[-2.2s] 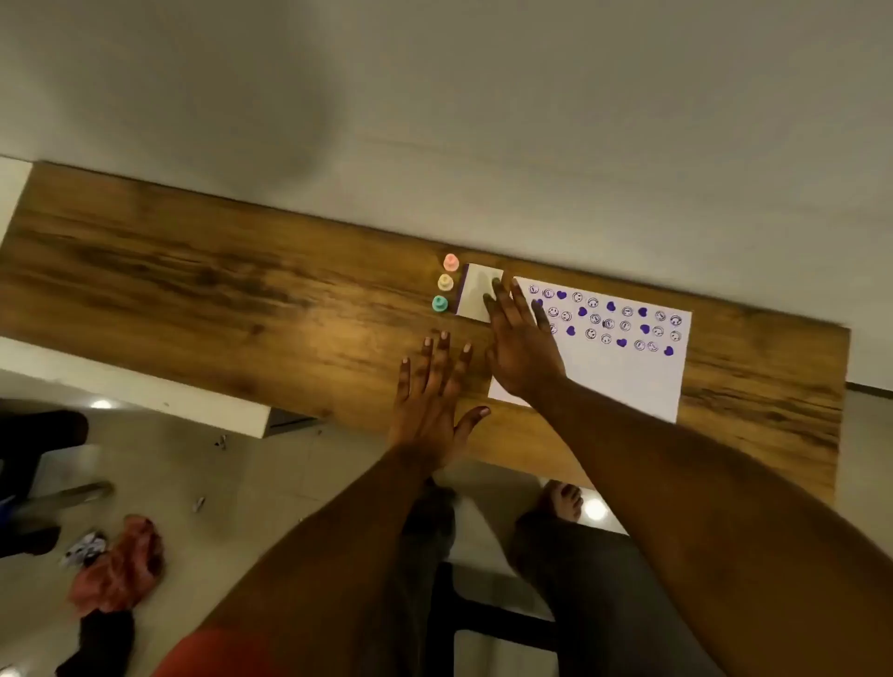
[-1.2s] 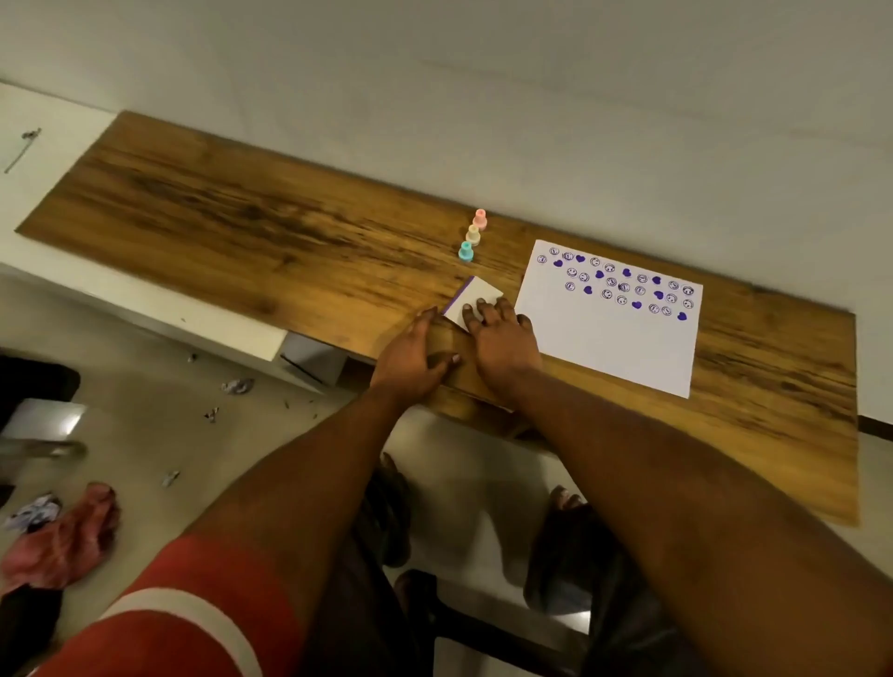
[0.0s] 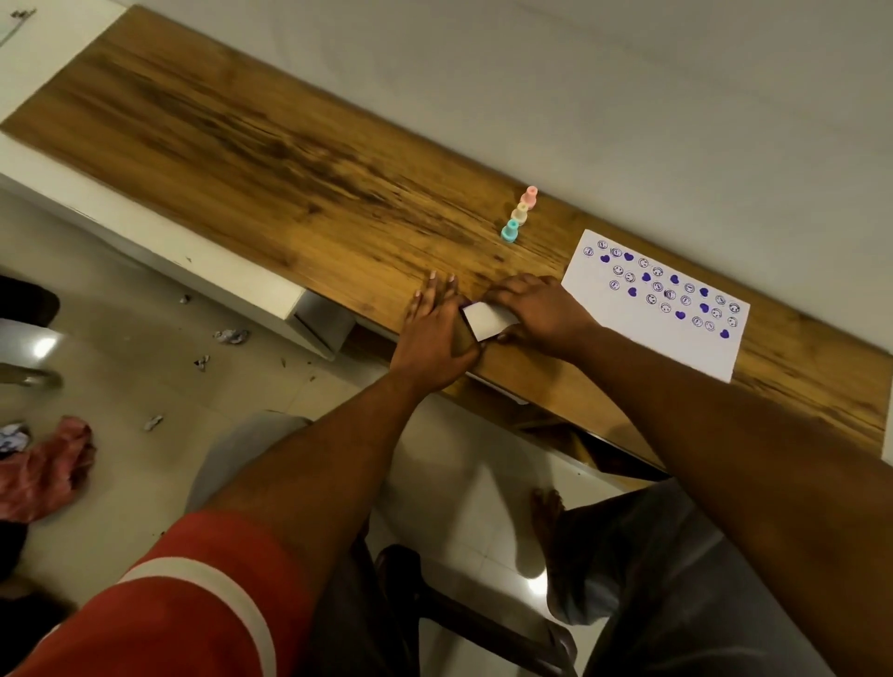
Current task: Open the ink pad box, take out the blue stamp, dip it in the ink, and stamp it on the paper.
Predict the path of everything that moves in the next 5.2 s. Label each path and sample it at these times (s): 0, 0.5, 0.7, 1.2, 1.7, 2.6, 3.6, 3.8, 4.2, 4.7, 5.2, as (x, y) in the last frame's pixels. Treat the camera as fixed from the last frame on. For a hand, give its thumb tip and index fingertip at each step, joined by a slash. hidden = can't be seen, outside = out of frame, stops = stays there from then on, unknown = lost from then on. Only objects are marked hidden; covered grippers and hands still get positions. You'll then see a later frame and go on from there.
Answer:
purple ink pad box with white lid: (490, 320) (494, 309) (491, 299) (488, 286) (460, 270) (460, 270) (460, 270) (460, 270) (460, 270) (478, 293) (481, 294)
blue stamp: (511, 230) (511, 230) (511, 230) (511, 230) (505, 233) hidden (430, 276) (432, 271) (509, 295) (508, 309) (501, 314)
left hand: (481, 345)/(464, 299) (482, 342)/(455, 285) (485, 339)/(452, 277) (487, 338)/(448, 276) (483, 308)/(449, 250) (414, 268)/(414, 263) (429, 281)/(418, 265) (432, 281)/(418, 267) (440, 285)/(428, 258) (492, 340)/(475, 293) (492, 341)/(471, 298)
right hand: (497, 330)/(485, 293) (491, 287)/(490, 288) (482, 269)/(482, 273) (490, 266)/(490, 256) (510, 212)/(535, 199) (428, 264)/(428, 251) (427, 264)/(444, 270) (431, 255)/(448, 261) (511, 289)/(518, 282) (507, 304)/(515, 297) (498, 318)/(513, 301)

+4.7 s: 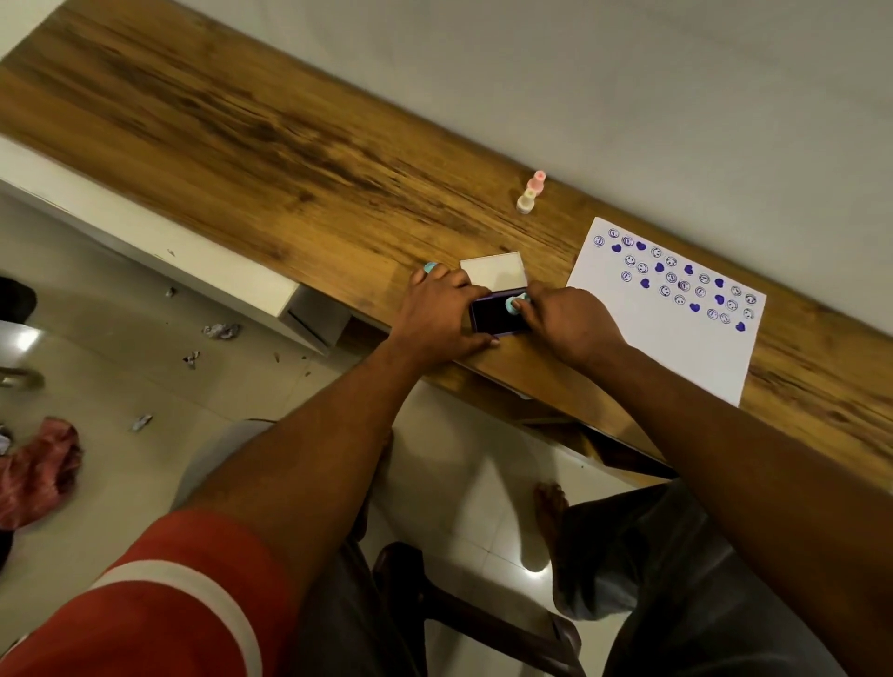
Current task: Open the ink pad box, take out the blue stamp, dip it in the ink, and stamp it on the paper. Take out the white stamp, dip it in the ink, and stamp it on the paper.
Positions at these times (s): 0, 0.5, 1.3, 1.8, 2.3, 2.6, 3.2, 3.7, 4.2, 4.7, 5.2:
blue stamp: (515, 303) (507, 308) (630, 265) (636, 218) (615, 262) (683, 238) (665, 253) (488, 252) (438, 270) (428, 252) (416, 248)
left hand: (500, 337)/(480, 287) (500, 338)/(476, 292) (600, 321)/(586, 267) (603, 328)/(586, 281) (604, 327)/(588, 281) (603, 326)/(587, 278) (565, 285)/(540, 244) (446, 286)/(441, 241) (438, 289)/(434, 253) (435, 280)/(428, 254) (423, 253)/(413, 234)
right hand: (516, 299)/(523, 291) (506, 313)/(521, 295) (632, 254)/(645, 266) (641, 218)/(660, 228) (620, 253)/(636, 259) (702, 229)/(675, 256) (670, 251)/(663, 251) (486, 259)/(490, 242) (435, 274)/(439, 262) (431, 267)/(433, 262) (478, 231)/(477, 216)

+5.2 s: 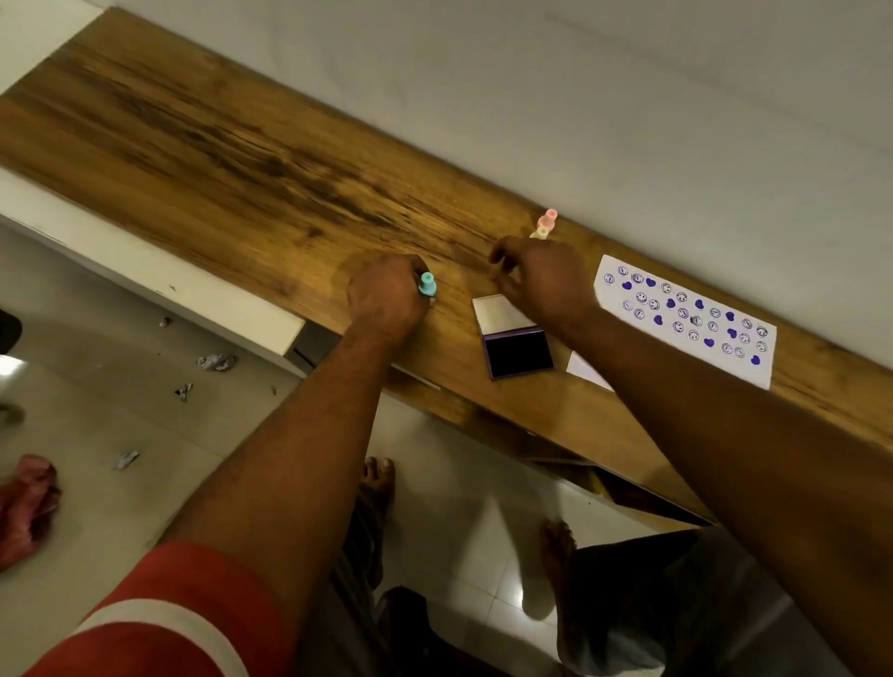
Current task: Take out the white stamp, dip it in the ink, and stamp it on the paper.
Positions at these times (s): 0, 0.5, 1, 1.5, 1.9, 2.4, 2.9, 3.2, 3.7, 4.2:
white stamp: (540, 233) (537, 237) (457, 271) (441, 336) (452, 344) (459, 342) (467, 342) (463, 351) (533, 341) (527, 323)
left hand: (436, 291)/(425, 272) (443, 288)/(416, 237) (447, 279)/(426, 245) (439, 347)/(440, 331) (455, 350)/(444, 339) (462, 352)/(449, 336) (460, 351)/(455, 333) (464, 350)/(454, 338) (471, 355)/(466, 321) (508, 376)/(491, 323)
right hand: (494, 270)/(492, 256) (549, 237)/(558, 230) (466, 268)/(475, 269) (460, 335)/(459, 336) (467, 343)/(469, 331) (464, 340)/(470, 336) (465, 340)/(469, 331) (471, 347)/(463, 335) (532, 346)/(537, 329) (524, 326)/(532, 314)

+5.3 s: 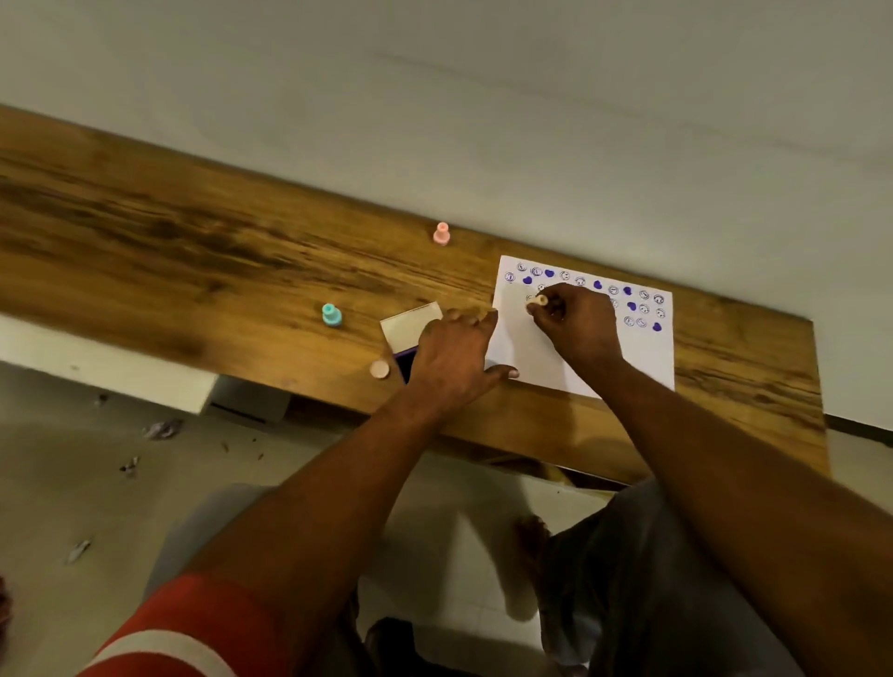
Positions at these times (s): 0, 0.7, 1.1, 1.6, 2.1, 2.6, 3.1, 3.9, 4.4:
white stamp: (539, 302) (528, 255) (517, 286) (575, 254) (467, 305) (386, 357) (383, 360) (376, 348) (360, 302)
left hand: (517, 365)/(492, 306) (524, 362)/(501, 314) (524, 361)/(501, 313) (525, 355)/(498, 311) (404, 369)/(384, 339) (386, 371)/(374, 354) (384, 376)/(375, 357) (369, 358)/(366, 344) (352, 350)/(352, 347)
right hand: (532, 304)/(540, 301) (524, 259)/(529, 260) (518, 287)/(523, 288) (570, 248)/(571, 260) (460, 306)/(469, 300) (382, 365)/(386, 345) (379, 365)/(382, 354) (375, 346)/(381, 343) (359, 300)/(370, 298)

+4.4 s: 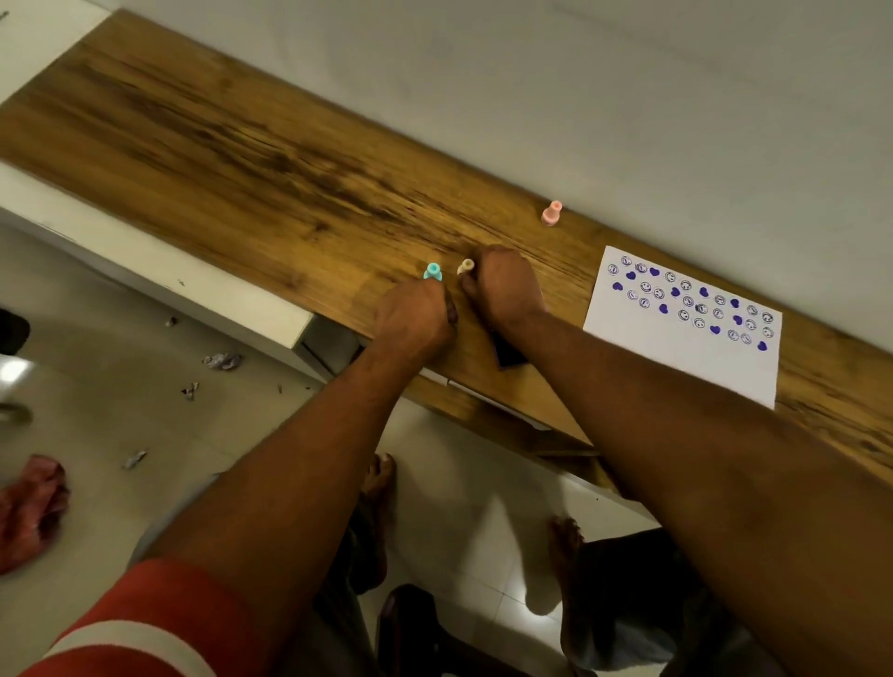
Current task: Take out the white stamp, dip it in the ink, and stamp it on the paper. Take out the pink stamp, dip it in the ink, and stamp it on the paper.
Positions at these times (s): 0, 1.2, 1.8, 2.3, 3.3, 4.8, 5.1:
pink stamp: (551, 212) (561, 294) (521, 320) (498, 314) (529, 335) (623, 289) (621, 276)
left hand: (450, 313)/(449, 311) (476, 326)/(473, 315) (516, 352)/(513, 311) (493, 333)/(483, 300) (479, 345)/(468, 307) (596, 361)/(584, 303) (621, 358)/(609, 310)
right hand: (468, 264)/(475, 265) (574, 297)/(580, 306) (517, 330)/(531, 333) (496, 323)/(510, 315) (529, 344)/(535, 328) (627, 294)/(628, 293) (624, 280)/(630, 275)

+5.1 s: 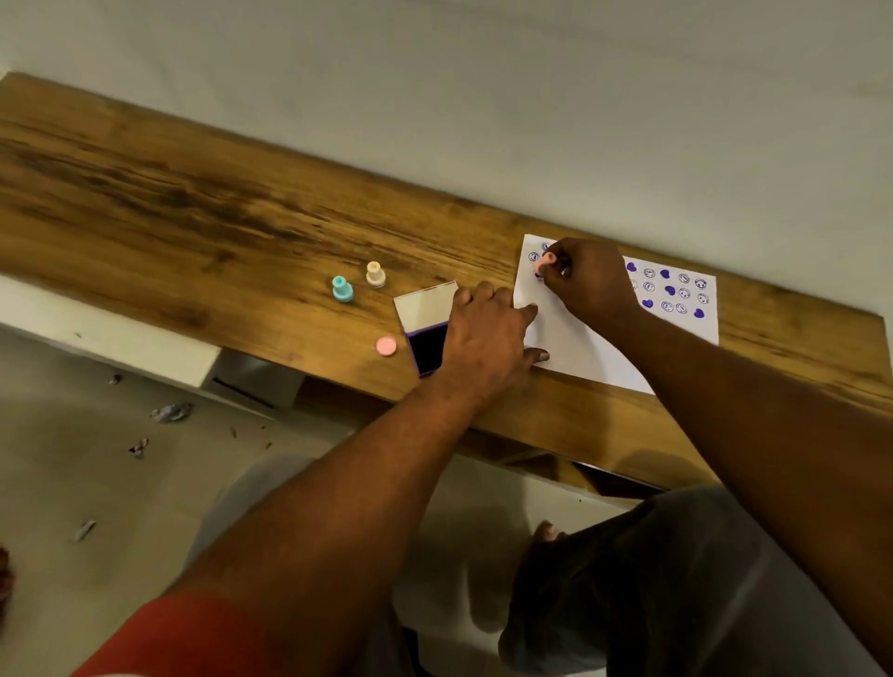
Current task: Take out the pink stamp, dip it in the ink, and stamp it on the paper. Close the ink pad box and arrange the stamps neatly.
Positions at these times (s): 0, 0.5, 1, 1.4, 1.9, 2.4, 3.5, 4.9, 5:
purple ink pad box with white lid: (427, 327) (427, 327) (427, 327) (427, 327) (427, 327) (427, 327) (427, 327) (433, 343) (431, 352)
pink stamp: (544, 262) (534, 262) (528, 275) (533, 270) (570, 272) (404, 331) (382, 347) (363, 327) (363, 327)
left hand: (548, 346)/(530, 299) (546, 354)/(527, 307) (543, 350)/(519, 308) (547, 347)/(530, 301) (447, 341)/(426, 307) (388, 365)/(367, 324) (387, 350)/(376, 335) (433, 373)/(394, 343) (431, 372)/(392, 342)
right hand: (541, 265)/(548, 260) (534, 264)/(535, 259) (532, 269)/(534, 275) (533, 267)/(537, 264) (564, 267)/(565, 274) (400, 336)/(405, 315) (386, 349)/(381, 339) (435, 319)/(432, 304) (441, 332)/(434, 320)

